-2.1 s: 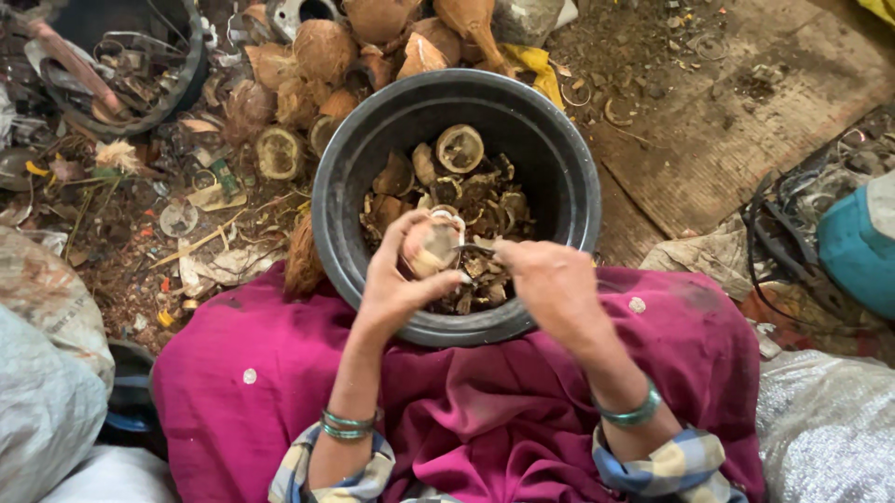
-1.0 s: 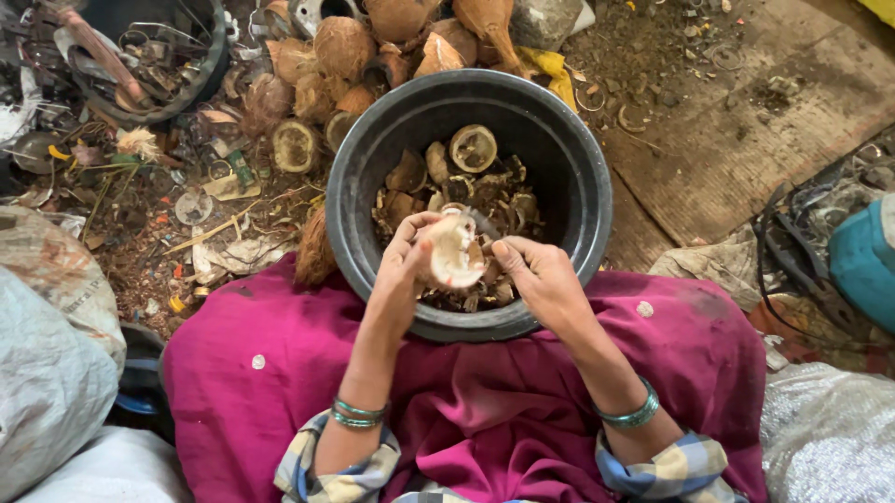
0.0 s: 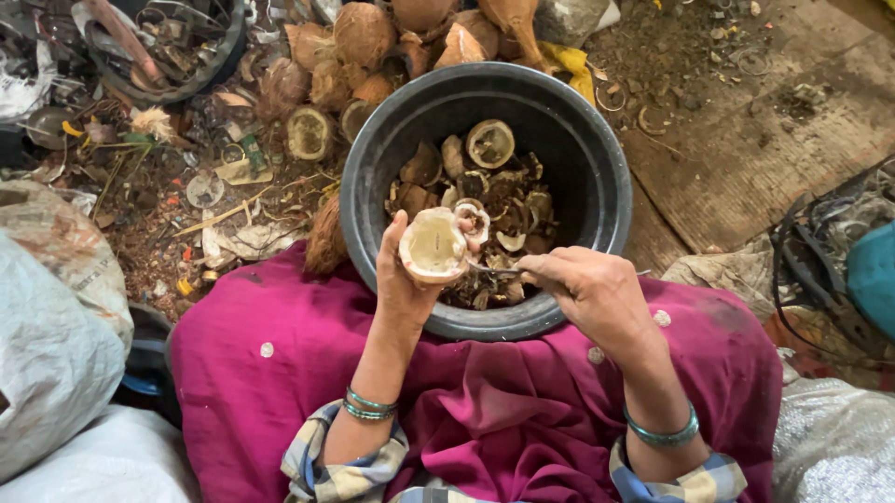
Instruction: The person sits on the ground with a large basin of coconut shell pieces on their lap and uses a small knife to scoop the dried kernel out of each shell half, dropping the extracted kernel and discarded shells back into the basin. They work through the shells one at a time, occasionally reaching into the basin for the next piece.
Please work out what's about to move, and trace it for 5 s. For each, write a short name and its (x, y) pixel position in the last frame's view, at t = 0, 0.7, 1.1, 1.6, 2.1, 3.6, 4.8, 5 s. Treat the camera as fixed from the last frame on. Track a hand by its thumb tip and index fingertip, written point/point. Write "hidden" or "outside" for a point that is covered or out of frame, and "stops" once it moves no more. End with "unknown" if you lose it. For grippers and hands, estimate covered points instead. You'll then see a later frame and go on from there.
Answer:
small metal knife: (506, 270) (497, 300) (496, 301) (505, 310) (504, 322) (478, 297) (491, 260) (478, 274)
small brown coconut shell half: (434, 247) (446, 260) (458, 268) (453, 275) (467, 290) (453, 262) (443, 223) (446, 231)
pale dried coconut kernel: (434, 245) (446, 258) (459, 265) (453, 273) (472, 287) (457, 257) (446, 219) (449, 227)
left hand: (396, 212)/(451, 211) (401, 210)/(458, 223) (414, 208)/(477, 235) (413, 207)/(482, 246) (434, 211)/(497, 266) (439, 222)/(459, 224) (409, 196)/(448, 193) (408, 194)/(451, 195)
right hand: (532, 280)/(523, 262) (531, 304)/(511, 290) (526, 302)/(511, 291) (537, 316)/(517, 296) (533, 326)/(515, 310) (502, 304)/(495, 300) (500, 274)/(509, 274) (494, 290)/(497, 284)

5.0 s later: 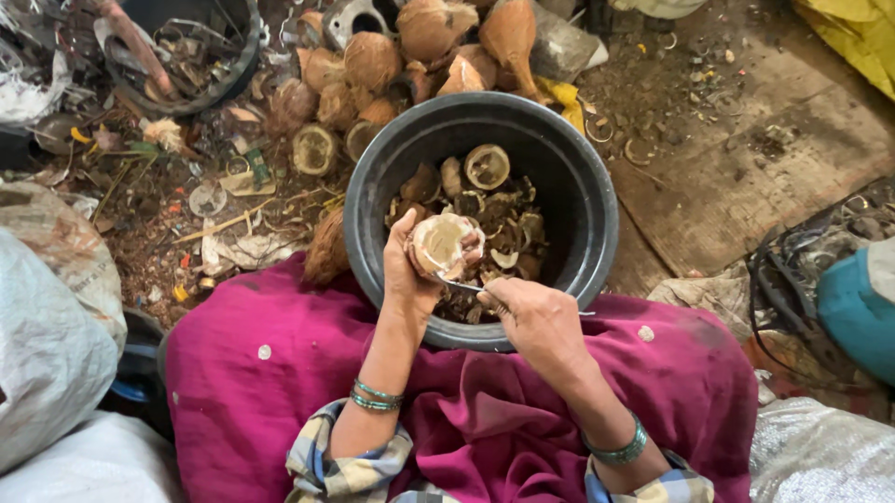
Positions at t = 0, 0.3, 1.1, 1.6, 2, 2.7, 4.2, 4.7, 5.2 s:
small metal knife: (473, 288) (474, 292) (472, 296) (476, 300) (467, 299) (509, 249) (537, 227) (542, 221) (553, 217)
small brown coconut shell half: (442, 247) (444, 249) (433, 257) (444, 264) (446, 265) (411, 246) hidden hidden hidden
pale dried coconut kernel: (446, 243) (450, 245) (441, 244) (456, 253) (458, 256) (543, 227) stops
left hand: (408, 211)/(448, 213) (414, 215)/(441, 217) (382, 221)/(444, 227) (437, 226)/(457, 234) (437, 229)/(456, 233) (380, 212)/(409, 211) unknown
right hand: (488, 303)/(490, 298) (498, 310)/(492, 300) (491, 306)/(489, 307) (496, 309)/(495, 306) (485, 306)/(481, 307) (518, 259)/(525, 262) (543, 240)/(556, 239) (546, 231)/(557, 234) (556, 230)/(568, 230)

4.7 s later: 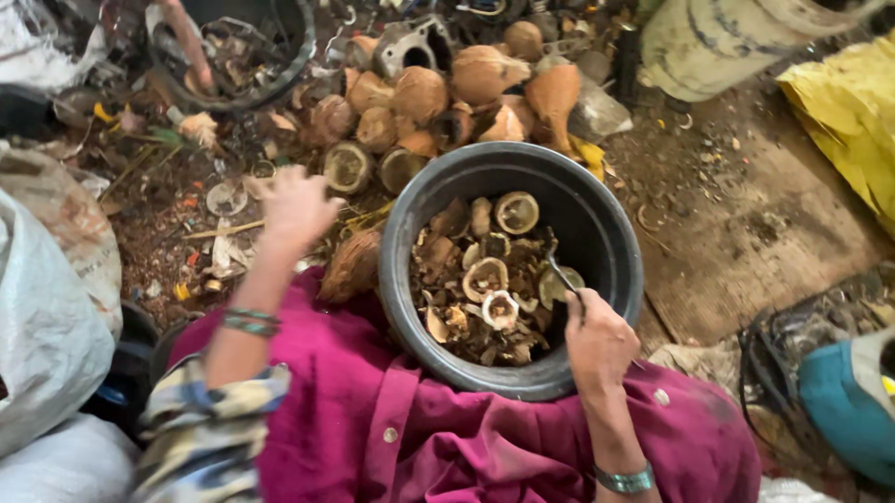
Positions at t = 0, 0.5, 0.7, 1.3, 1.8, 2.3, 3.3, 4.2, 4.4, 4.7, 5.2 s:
small metal knife: (566, 281) (575, 278) (576, 277) (578, 273) (575, 268) (593, 283) (557, 295) (487, 352) (484, 353) (482, 350) (477, 349)
coconut half with thick pale kernel: (400, 170) (400, 170) (400, 170) (395, 161) (378, 181) (558, 301) (516, 314) (452, 295) stops
left hand: (336, 201)/(317, 182) (379, 194)/(363, 163) (398, 178)/(384, 150) (393, 156)/(383, 157) (356, 181)/(354, 188) (512, 312)/(503, 301) (438, 283)/(495, 268) (403, 266)/(436, 261) (404, 265)/(438, 260) (410, 264)/(444, 261) (417, 263)/(445, 260)
right hand: (570, 292)/(579, 295) (578, 292)/(587, 293) (576, 290)/(587, 289) (579, 286)/(590, 283) (572, 282)/(578, 281) (574, 298)/(567, 282) (537, 318)/(527, 307) (513, 377)/(507, 353) (511, 376)/(502, 350) (509, 373)/(498, 347) (502, 369)/(494, 347)

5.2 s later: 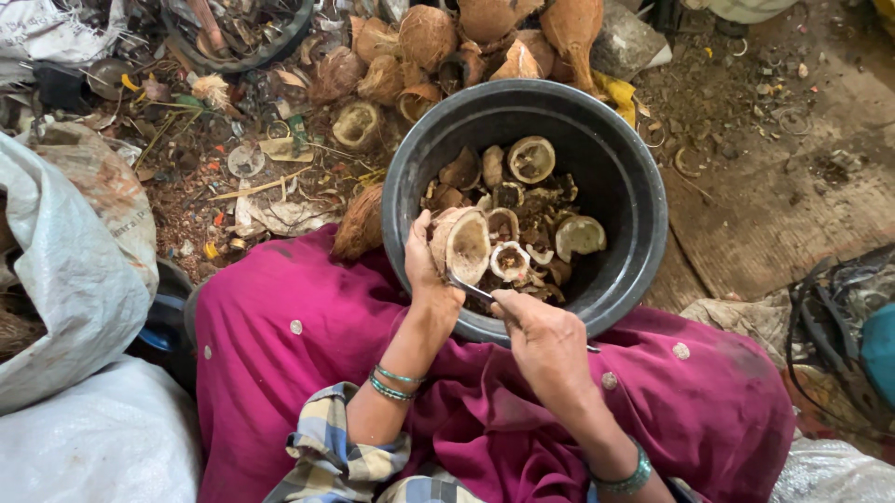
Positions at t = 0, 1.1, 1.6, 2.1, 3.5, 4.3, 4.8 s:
small metal knife: (478, 293) (525, 251) (525, 253) (521, 253) (524, 246) (538, 239) (536, 247)
coconut half with thick pale kernel: (463, 246) (327, 176) stops
orange-brown coconut shell half: (420, 102) (420, 102) (420, 102) (420, 102) (415, 93) (359, 160) (513, 278)
left hand: (425, 212)/(453, 208) (302, 155)/(311, 151) (384, 137)/(366, 122) (356, 136)/(353, 129) (407, 91)/(413, 75) (333, 162)/(320, 145) (498, 244)/(503, 224)
right hand: (505, 313)/(496, 292) (539, 264)/(544, 255) (535, 264)/(541, 256) (532, 264)/(536, 256) (533, 258)/(541, 249) (531, 260)/(540, 240) (534, 267)/(526, 246)

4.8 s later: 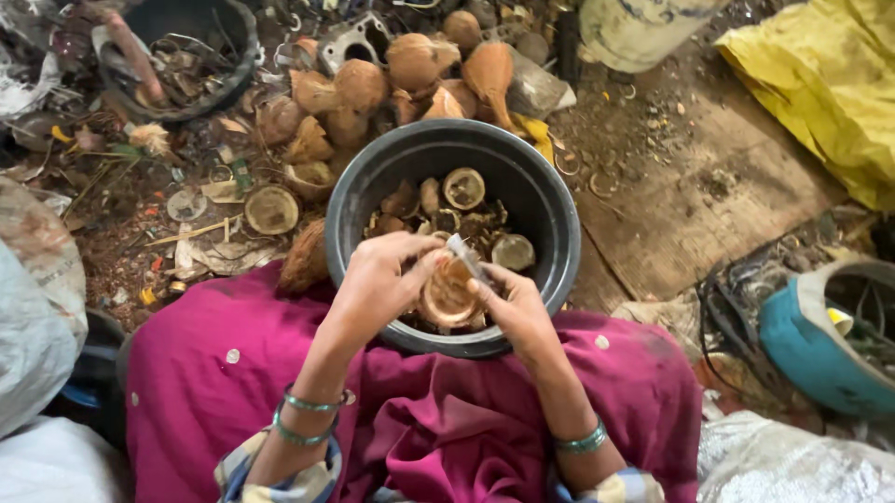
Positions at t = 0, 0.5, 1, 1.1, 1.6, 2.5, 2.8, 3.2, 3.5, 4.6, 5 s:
small metal knife: (471, 264) (489, 253) (443, 303) (435, 314) (443, 330) (436, 304) (437, 295) (432, 285) (422, 266) (433, 311) (427, 293)
orange-brown coconut shell half: (450, 289) (457, 262) (389, 265) (395, 268) (413, 283) (414, 261) (409, 254) (399, 246) (392, 241) (418, 269) (399, 250)
left hand: (434, 259)/(437, 242) (413, 249)/(452, 235) (356, 230)/(380, 230) (365, 229)/(381, 233) (393, 233)/(411, 246) (380, 221)/(401, 227) (378, 222)/(395, 224) (367, 221)/(388, 217) (362, 232)/(379, 215) (398, 226)/(412, 232) (361, 224)/(388, 218)
right hand: (471, 282)/(463, 265) (491, 269)/(471, 282) (467, 317)/(460, 295) (466, 328)/(453, 307) (477, 338)/(460, 322) (461, 315)/(452, 301) (462, 307)/(453, 300) (455, 300)/(448, 299) (437, 284)/(436, 286) (458, 325)/(451, 321) (445, 304)/(448, 307)

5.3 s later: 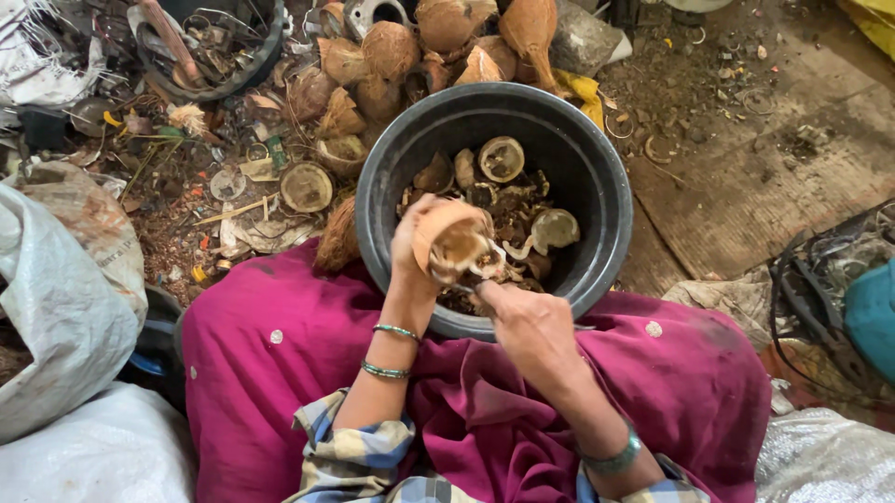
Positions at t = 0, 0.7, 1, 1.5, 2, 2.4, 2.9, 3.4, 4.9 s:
small metal knife: (468, 288) (465, 271) (461, 255) (472, 258) (471, 258) (491, 250) (467, 255) (479, 259) (459, 278)
orange-brown coconut shell half: (453, 242) (444, 227) (435, 214) (439, 217) (437, 220) (460, 220) (451, 239) (449, 242) (430, 230)
left hand: (429, 196)/(451, 203) (405, 195)/(428, 197) (391, 188)/(417, 188) (384, 188)/(418, 188) (389, 186)/(423, 191) (414, 188)/(448, 180) (420, 194)/(440, 206) (429, 193)/(455, 207) (389, 196)/(416, 201)
right hand: (498, 301)/(484, 295) (480, 283)/(482, 280) (471, 266)/(472, 262) (480, 266)/(478, 258) (475, 262)/(480, 266) (488, 260)/(485, 266) (477, 268)/(491, 274) (495, 275)/(506, 274) (482, 299)/(479, 299)

